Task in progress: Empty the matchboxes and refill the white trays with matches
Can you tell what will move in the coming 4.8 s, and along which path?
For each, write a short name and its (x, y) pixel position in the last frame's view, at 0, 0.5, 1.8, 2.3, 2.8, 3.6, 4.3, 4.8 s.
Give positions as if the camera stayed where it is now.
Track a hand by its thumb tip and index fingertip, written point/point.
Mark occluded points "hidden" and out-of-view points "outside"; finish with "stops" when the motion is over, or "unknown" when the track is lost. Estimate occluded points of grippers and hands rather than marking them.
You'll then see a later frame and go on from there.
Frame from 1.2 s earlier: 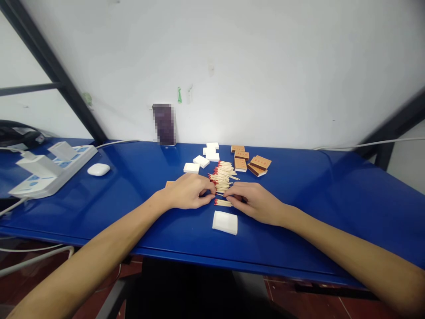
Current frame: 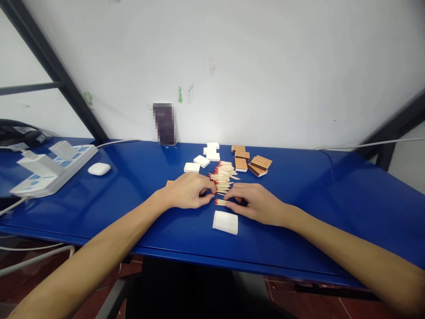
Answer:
right hand: (226, 204)/(225, 205) (227, 207)/(225, 207) (228, 198)/(220, 196) (229, 196)/(227, 200) (231, 196)/(232, 199) (232, 196)/(225, 196) (233, 197)/(226, 197) (232, 197)/(227, 199)

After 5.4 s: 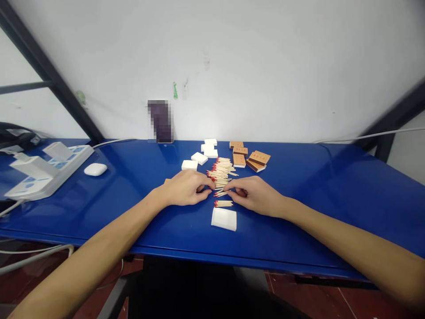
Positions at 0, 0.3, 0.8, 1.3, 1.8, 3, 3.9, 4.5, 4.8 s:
small bunch of red-tipped matches: (223, 204) (223, 204) (223, 204) (223, 204) (223, 204) (223, 204) (222, 198) stops
left hand: (206, 191)/(214, 192) (206, 191)/(214, 193) (207, 191)/(215, 194) (209, 194)/(215, 194) (211, 195)/(214, 193) (203, 191)/(214, 193) (216, 198)/(212, 196) (220, 200)/(212, 198) (220, 199)/(210, 198)
right hand: (230, 193)/(224, 194) (230, 194)/(222, 192) (230, 194)/(222, 193) (230, 193)/(224, 194) (233, 190)/(225, 192) (226, 197)/(225, 196) (225, 202)/(224, 197) (227, 197)/(227, 199) (225, 197)/(224, 196)

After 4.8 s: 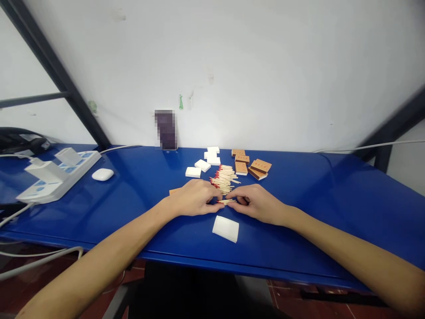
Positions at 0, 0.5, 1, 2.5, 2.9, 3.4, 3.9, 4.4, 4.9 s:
white matchbox tray: (226, 229) (226, 229) (227, 218) (224, 218) (225, 217) stops
small bunch of red-tipped matches: (226, 202) (228, 199) (228, 198) (227, 211) (228, 213) (227, 214) (227, 218) stops
left hand: (224, 206)/(213, 205) (226, 233)/(222, 211) (232, 233)/(220, 210) (219, 199)/(213, 196) (219, 216)/(220, 203) (224, 227)/(212, 210) (227, 230)/(215, 211) (226, 227)/(215, 211) (226, 226)/(215, 211)
right hand: (229, 204)/(227, 203) (230, 201)/(229, 203) (228, 199)/(230, 201) (230, 213)/(230, 217) (227, 216)/(232, 222) (230, 217)/(232, 222) (233, 218)/(241, 221) (230, 216)/(239, 223) (236, 221)/(225, 223)

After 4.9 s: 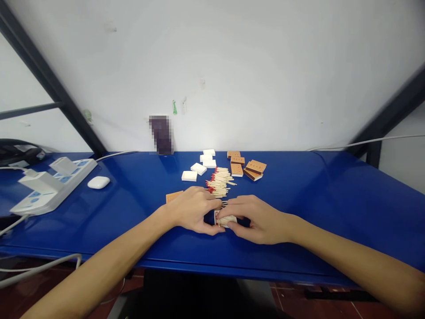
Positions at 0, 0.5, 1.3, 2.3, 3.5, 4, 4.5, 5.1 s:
left hand: (223, 230)/(212, 214) (223, 227)/(215, 212) (220, 223)/(209, 208) (223, 225)/(211, 209) (207, 197)/(209, 201) (209, 198)/(209, 202) (210, 202)/(209, 203) (216, 233)/(218, 209)
right hand: (232, 224)/(221, 227) (230, 226)/(224, 228) (231, 218)/(230, 223) (227, 213)/(227, 217) (230, 209)/(226, 205) (232, 203)/(233, 205) (230, 205)/(230, 205) (234, 204)/(231, 202)

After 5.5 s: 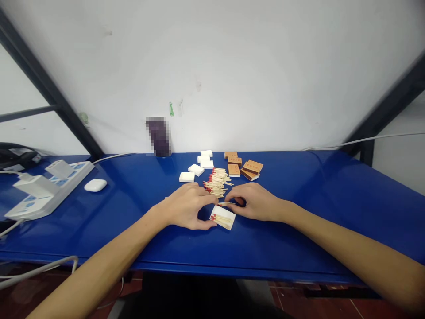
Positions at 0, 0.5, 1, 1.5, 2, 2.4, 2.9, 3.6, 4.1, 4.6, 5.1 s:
white matchbox tray: (222, 217) (223, 216) (222, 216) (224, 221) (223, 221) (223, 221) (223, 221) (225, 223) (226, 212) (224, 203) (222, 202)
small bunch of red-tipped matches: (222, 220) (222, 218) (221, 219) (224, 224) (223, 224) (223, 224) (223, 224) (225, 226) (225, 216) (224, 207) (221, 205)
few loose red-tipped matches: (224, 204) (225, 203) (224, 204) (224, 204) (225, 202) (220, 217) (222, 218) (225, 221) (225, 211) hidden hidden
left hand: (216, 223)/(215, 206) (215, 220)/(215, 205) (214, 223)/(213, 206) (220, 234)/(211, 215) (214, 199)/(212, 198) (213, 198)/(212, 199) (209, 215)/(216, 208) (221, 234)/(217, 213) (219, 220)/(216, 205) (216, 210)/(213, 196) (216, 210)/(214, 195)
right hand: (229, 205)/(228, 206) (230, 204)/(231, 205) (231, 204)/(231, 205) (231, 205)/(232, 207) (229, 202)/(231, 204) (228, 218)/(228, 220) (225, 221)/(226, 222) (233, 221)/(234, 224) (229, 215)/(229, 217) (229, 210)/(221, 203) (228, 210)/(222, 212)

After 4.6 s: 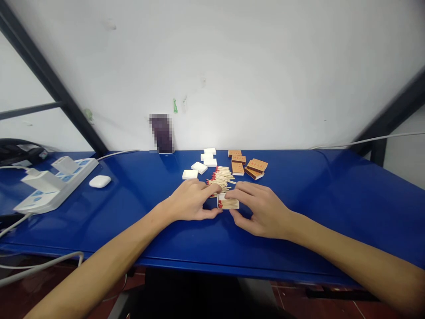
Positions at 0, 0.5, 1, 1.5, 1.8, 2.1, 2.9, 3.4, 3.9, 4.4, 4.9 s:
white matchbox tray: (228, 201) (226, 200) (227, 199) (227, 200) (227, 200) (226, 199) (226, 199) (224, 207) (223, 220) (225, 227) (225, 227)
small bunch of red-tipped matches: (228, 205) (225, 203) (226, 203) (226, 204) (226, 203) (226, 202) (226, 203) (224, 210) (224, 223) (225, 230) (225, 231)
left hand: (220, 208)/(216, 194) (219, 208)/(218, 193) (219, 207)/(219, 191) (221, 207)/(217, 193) (221, 207)/(216, 193) (220, 206)/(217, 190) (219, 206)/(217, 193) (218, 213)/(212, 201) (210, 193)/(210, 194) (208, 197)/(211, 196) (209, 200)/(212, 199)
right hand: (233, 209)/(225, 201) (232, 208)/(226, 210) (232, 207)/(224, 210) (232, 207)/(225, 210) (232, 206)/(222, 209) (232, 205)/(223, 206) (232, 205)/(219, 203) (229, 214)/(215, 202) (230, 228)/(211, 208) (234, 227)/(215, 207) (231, 201)/(222, 197)

